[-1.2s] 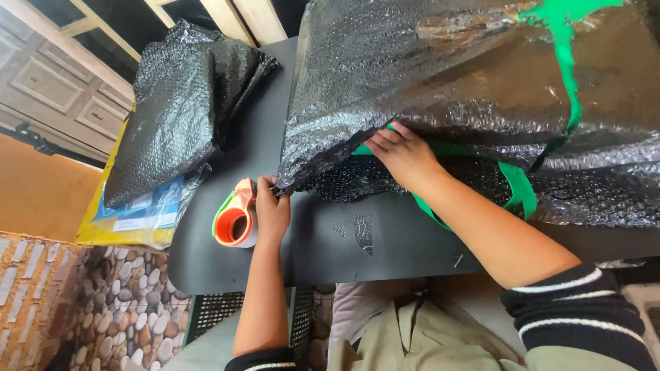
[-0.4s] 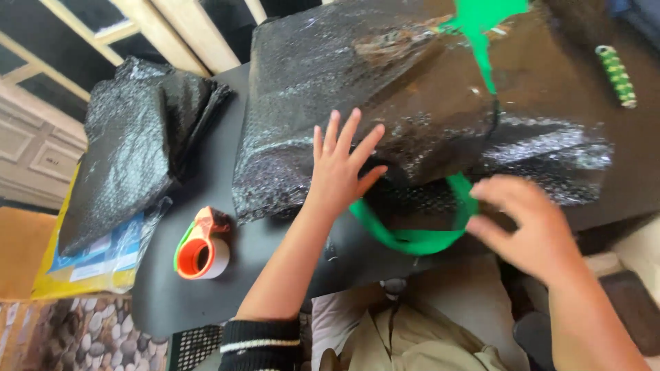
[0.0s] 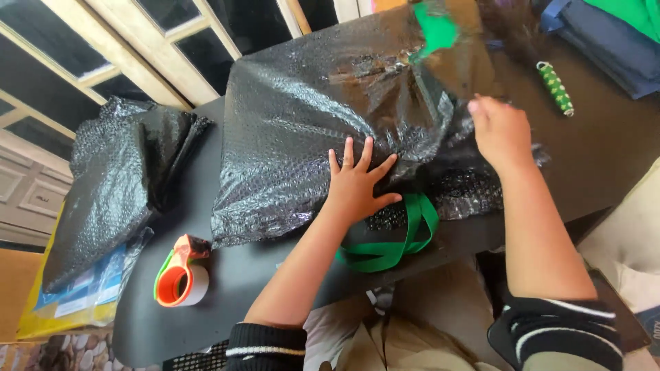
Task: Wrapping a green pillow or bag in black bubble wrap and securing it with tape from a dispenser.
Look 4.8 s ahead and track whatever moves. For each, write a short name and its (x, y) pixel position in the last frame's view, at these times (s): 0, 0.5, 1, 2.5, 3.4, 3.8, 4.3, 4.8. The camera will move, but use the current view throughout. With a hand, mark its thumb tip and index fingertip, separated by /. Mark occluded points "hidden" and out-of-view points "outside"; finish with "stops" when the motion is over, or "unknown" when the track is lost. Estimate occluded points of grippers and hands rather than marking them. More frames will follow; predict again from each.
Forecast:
left hand: (400, 200)/(394, 157) (384, 209)/(394, 163) (313, 221)/(319, 181) (322, 213)/(331, 198) (407, 169)/(404, 113) (417, 184)/(421, 133) (419, 128)/(406, 93) (406, 122)/(396, 101)
right hand: (475, 107)/(473, 101) (416, 177)/(423, 133) (412, 194)/(407, 138) (412, 136)/(410, 138) (472, 115)/(476, 108) (427, 142)/(427, 144) (413, 177)/(413, 154) (440, 24)/(457, 6)

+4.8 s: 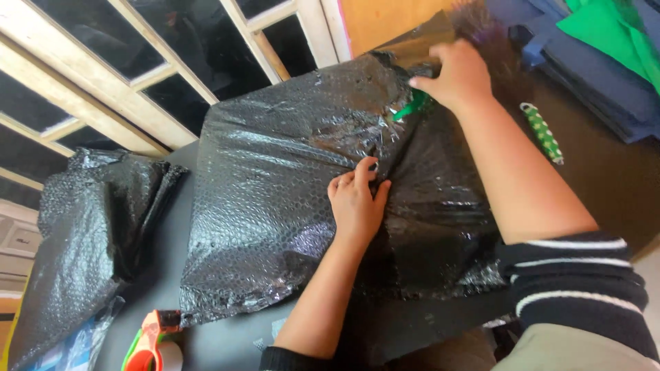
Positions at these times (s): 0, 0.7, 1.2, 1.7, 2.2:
black bubble wrap sheet: (335, 180) (326, 184) (333, 191) (343, 198) (330, 206)
left hand: (386, 181)/(374, 161) (382, 190)/(373, 167) (377, 182)/(365, 157) (176, 286)/(154, 269) (205, 306)/(192, 283)
right hand: (416, 76)/(433, 56) (392, 78)/(383, 66) (404, 234)/(398, 196) unknown

